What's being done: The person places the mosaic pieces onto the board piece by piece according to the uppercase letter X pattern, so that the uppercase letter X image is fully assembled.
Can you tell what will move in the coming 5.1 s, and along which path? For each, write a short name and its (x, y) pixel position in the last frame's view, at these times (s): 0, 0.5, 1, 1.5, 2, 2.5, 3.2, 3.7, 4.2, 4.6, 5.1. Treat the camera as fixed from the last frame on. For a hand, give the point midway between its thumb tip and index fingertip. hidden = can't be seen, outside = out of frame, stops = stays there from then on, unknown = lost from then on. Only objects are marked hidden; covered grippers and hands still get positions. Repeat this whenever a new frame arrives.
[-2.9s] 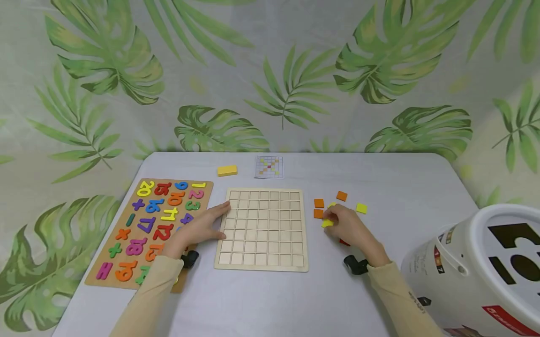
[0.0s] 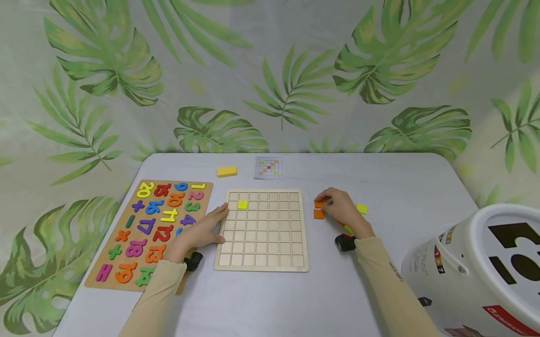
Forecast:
orange square tile: (319, 204) (318, 204) (293, 203) (283, 205) stops
yellow square tile: (334, 207) (334, 207) (334, 207) (334, 207) (333, 207) (333, 207) (276, 205) (252, 215) stops
right hand: (324, 203) (322, 203) (296, 203) (288, 205) (317, 200) (334, 208) (278, 207) (255, 215) (276, 208) (315, 211) (316, 213)

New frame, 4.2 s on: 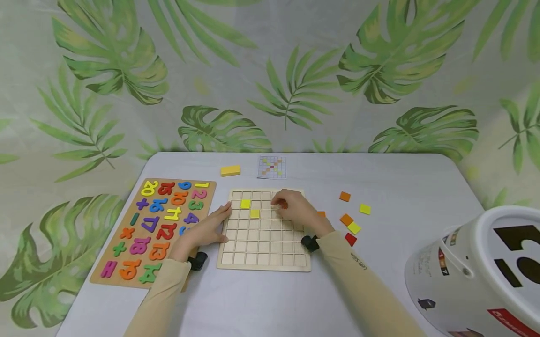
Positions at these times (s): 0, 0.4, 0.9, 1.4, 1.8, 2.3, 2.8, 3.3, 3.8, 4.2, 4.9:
orange square tile: (321, 214) (321, 214) (317, 212) (283, 212) (276, 213) stops
red square tile: (351, 239) (351, 239) (351, 239) (351, 239) (351, 239) (350, 237) (349, 236) (331, 229) (278, 220) (265, 223) (265, 224)
right hand: (279, 208) (318, 211) (319, 213) (284, 212) (278, 215) (303, 214) (343, 234) (329, 230) (279, 221) (265, 222) (308, 203)

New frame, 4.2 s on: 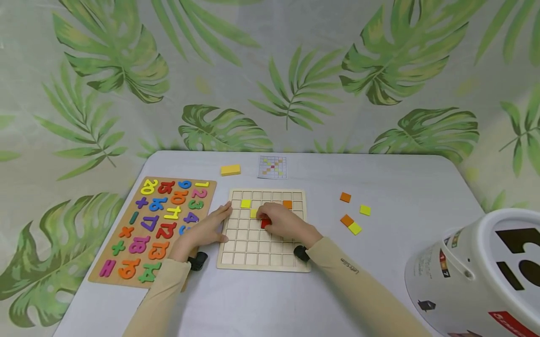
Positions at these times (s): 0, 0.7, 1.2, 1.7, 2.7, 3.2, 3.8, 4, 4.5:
orange square tile: (345, 198) (345, 198) (345, 197) (344, 198) (338, 203) (281, 216) (253, 233) stops
right hand: (265, 222) (309, 203) (344, 196) (345, 198) (336, 203) (282, 217) (254, 235) (257, 231) (332, 201)

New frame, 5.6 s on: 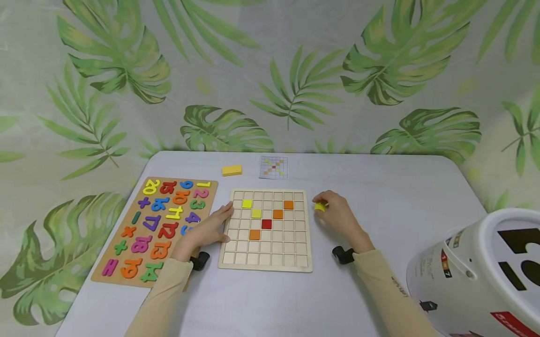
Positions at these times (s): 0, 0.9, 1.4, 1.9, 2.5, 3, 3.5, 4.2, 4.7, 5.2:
yellow square tile: (319, 206) (277, 234) stops
orange square tile: (348, 220) (348, 220) (348, 220) (347, 219) (302, 218) (248, 241) (241, 246) stops
yellow square tile: (356, 229) (356, 229) (356, 229) (356, 229) (356, 229) (356, 229) (356, 229) (348, 227) (343, 225) hidden
right hand: (319, 206) (277, 235) (304, 219) (347, 218) (301, 220) (249, 242) (245, 245) (332, 221) (340, 224) unknown

